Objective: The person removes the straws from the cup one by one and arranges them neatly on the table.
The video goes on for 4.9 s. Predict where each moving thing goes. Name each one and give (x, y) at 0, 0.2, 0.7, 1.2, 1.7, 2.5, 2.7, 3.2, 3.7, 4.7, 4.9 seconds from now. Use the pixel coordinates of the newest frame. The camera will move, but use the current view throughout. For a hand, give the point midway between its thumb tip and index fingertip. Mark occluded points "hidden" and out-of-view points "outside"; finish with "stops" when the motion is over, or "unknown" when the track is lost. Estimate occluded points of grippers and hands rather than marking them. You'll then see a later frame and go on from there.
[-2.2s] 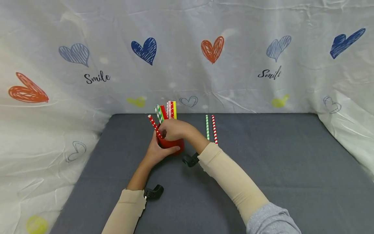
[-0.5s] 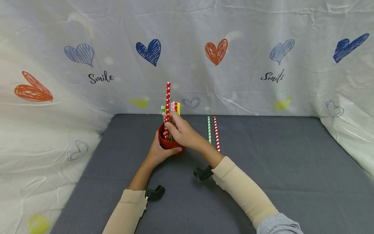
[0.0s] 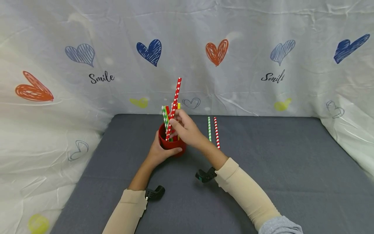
red straw with white hearts: (174, 109) (175, 110) (178, 114) (185, 117) (191, 117) (197, 119) (199, 120) (204, 120) (207, 122) (215, 125) (216, 126)
right hand: (169, 119) (170, 119) (174, 123) (181, 124) (188, 124) (194, 125) (196, 125) (201, 127) (205, 127) (212, 131) (213, 131)

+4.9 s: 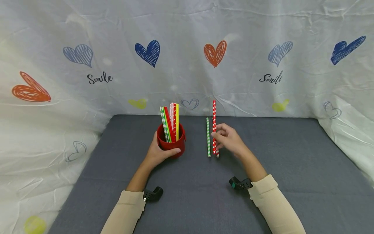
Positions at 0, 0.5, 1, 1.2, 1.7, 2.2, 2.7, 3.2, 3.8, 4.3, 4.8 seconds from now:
red straw with white hearts: (214, 127) (219, 128) (222, 128) (222, 129) (223, 131) (225, 134) (224, 136) stops
right hand: (211, 132) (216, 132) (218, 132) (219, 132) (221, 135) (223, 137) (223, 138) (223, 138) (223, 138) (224, 136) (217, 132)

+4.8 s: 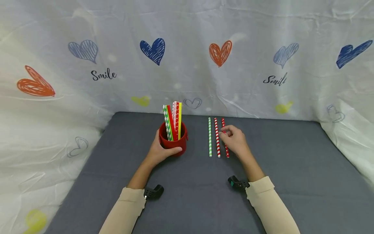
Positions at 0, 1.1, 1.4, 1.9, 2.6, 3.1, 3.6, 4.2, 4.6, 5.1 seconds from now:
red straw with small white stars: (177, 121) (177, 121) (176, 121) (177, 121) (180, 120) (182, 120) (184, 117) (188, 117) (193, 117) (201, 122)
right hand: (219, 132) (178, 122) (174, 121) (174, 121) (176, 120) (178, 119) (181, 115) (187, 113) (192, 112) (200, 112)

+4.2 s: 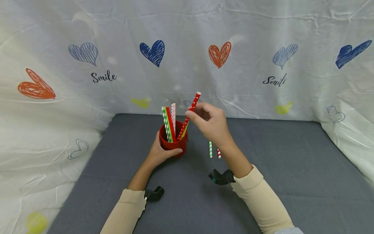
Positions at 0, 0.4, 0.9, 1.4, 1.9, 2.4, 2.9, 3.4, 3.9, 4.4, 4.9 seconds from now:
red straw with small white stars: (188, 118) (193, 118) (201, 123) (204, 131) (208, 134) (212, 134) (218, 132) (229, 130) (235, 130) (239, 134) (237, 138)
right hand: (187, 114) (192, 113) (200, 114) (204, 115) (207, 116) (210, 116) (216, 115) (226, 114) (233, 115) (236, 121) (235, 126)

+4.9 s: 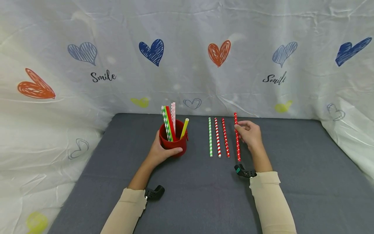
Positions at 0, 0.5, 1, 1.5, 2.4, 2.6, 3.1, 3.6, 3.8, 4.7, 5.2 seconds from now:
right hand: (235, 125) (234, 128) (233, 130) (238, 146) (236, 142) (236, 141) (221, 131) (189, 131) (183, 133) (180, 134) (184, 130)

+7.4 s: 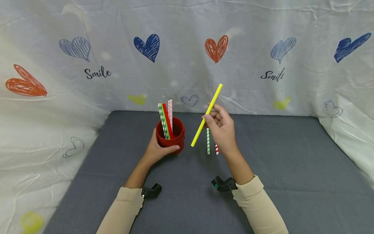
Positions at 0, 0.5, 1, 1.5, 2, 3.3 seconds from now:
yellow straw: (207, 115) (212, 113) (218, 112) (226, 110) (234, 108) (245, 115)
right hand: (205, 110) (212, 107) (219, 105) (227, 102) (235, 102) (245, 109)

